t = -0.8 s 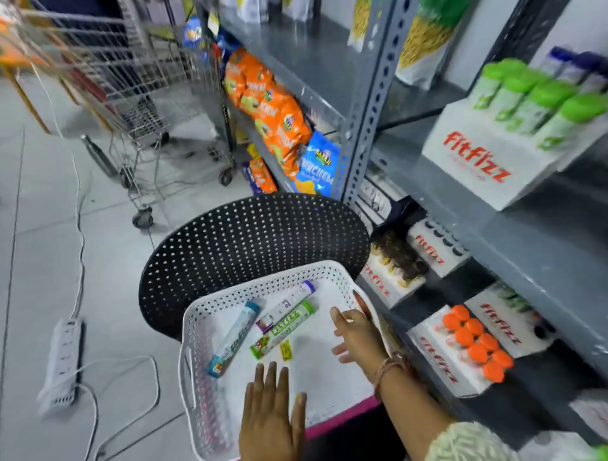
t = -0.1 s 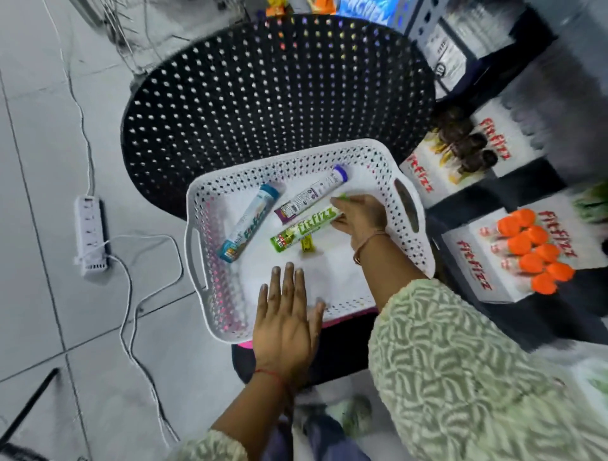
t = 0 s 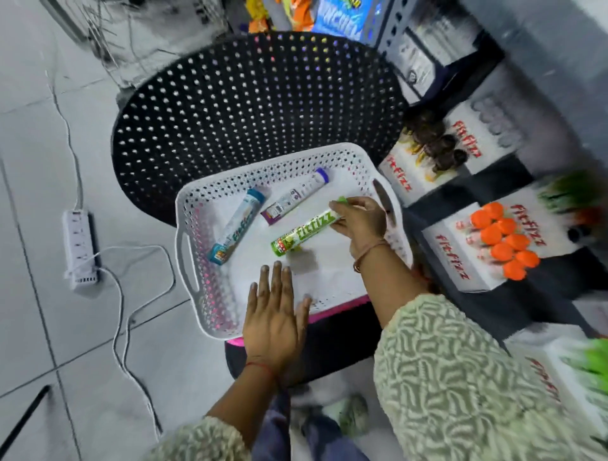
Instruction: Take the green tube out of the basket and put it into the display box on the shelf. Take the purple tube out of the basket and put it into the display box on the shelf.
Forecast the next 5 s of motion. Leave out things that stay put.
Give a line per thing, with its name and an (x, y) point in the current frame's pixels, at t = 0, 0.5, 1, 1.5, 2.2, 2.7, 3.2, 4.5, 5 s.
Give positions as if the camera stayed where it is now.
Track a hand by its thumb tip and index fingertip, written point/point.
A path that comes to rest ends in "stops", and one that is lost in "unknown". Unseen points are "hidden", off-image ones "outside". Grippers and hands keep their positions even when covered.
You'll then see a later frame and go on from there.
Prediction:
green fitfizz tube: (309, 228) outside hidden hidden hidden hidden hidden hidden hidden
left hand: (304, 290)/(281, 273) (476, 288)/(433, 257) outside outside outside (309, 289)/(281, 271) (304, 291)/(278, 268) outside outside
right hand: (328, 205)/(341, 202) outside unknown

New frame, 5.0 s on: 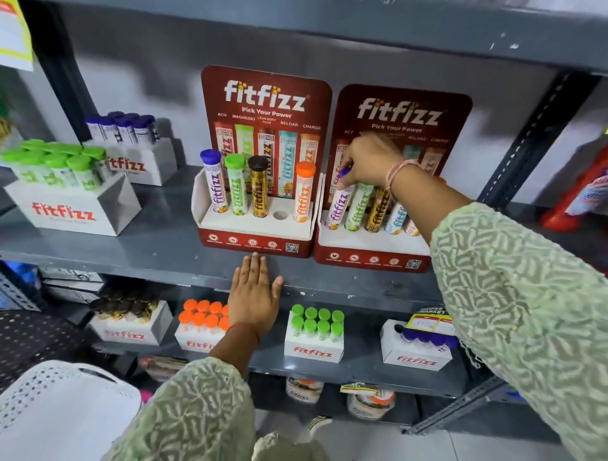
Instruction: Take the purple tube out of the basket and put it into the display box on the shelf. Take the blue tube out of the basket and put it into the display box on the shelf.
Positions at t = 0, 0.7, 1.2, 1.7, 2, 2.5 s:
blue fitfizz tube: outside outside outside (30, 415) (167, 244) (275, 177)
left hand: (280, 277)/(259, 253) (61, 452)/(39, 452) outside outside (159, 311)/(146, 305) (236, 276)/(224, 255)
right hand: (331, 188)/(344, 171) (119, 373)/(128, 363) outside (23, 384)/(22, 370) (168, 218)/(166, 199) (267, 155)/(271, 136)

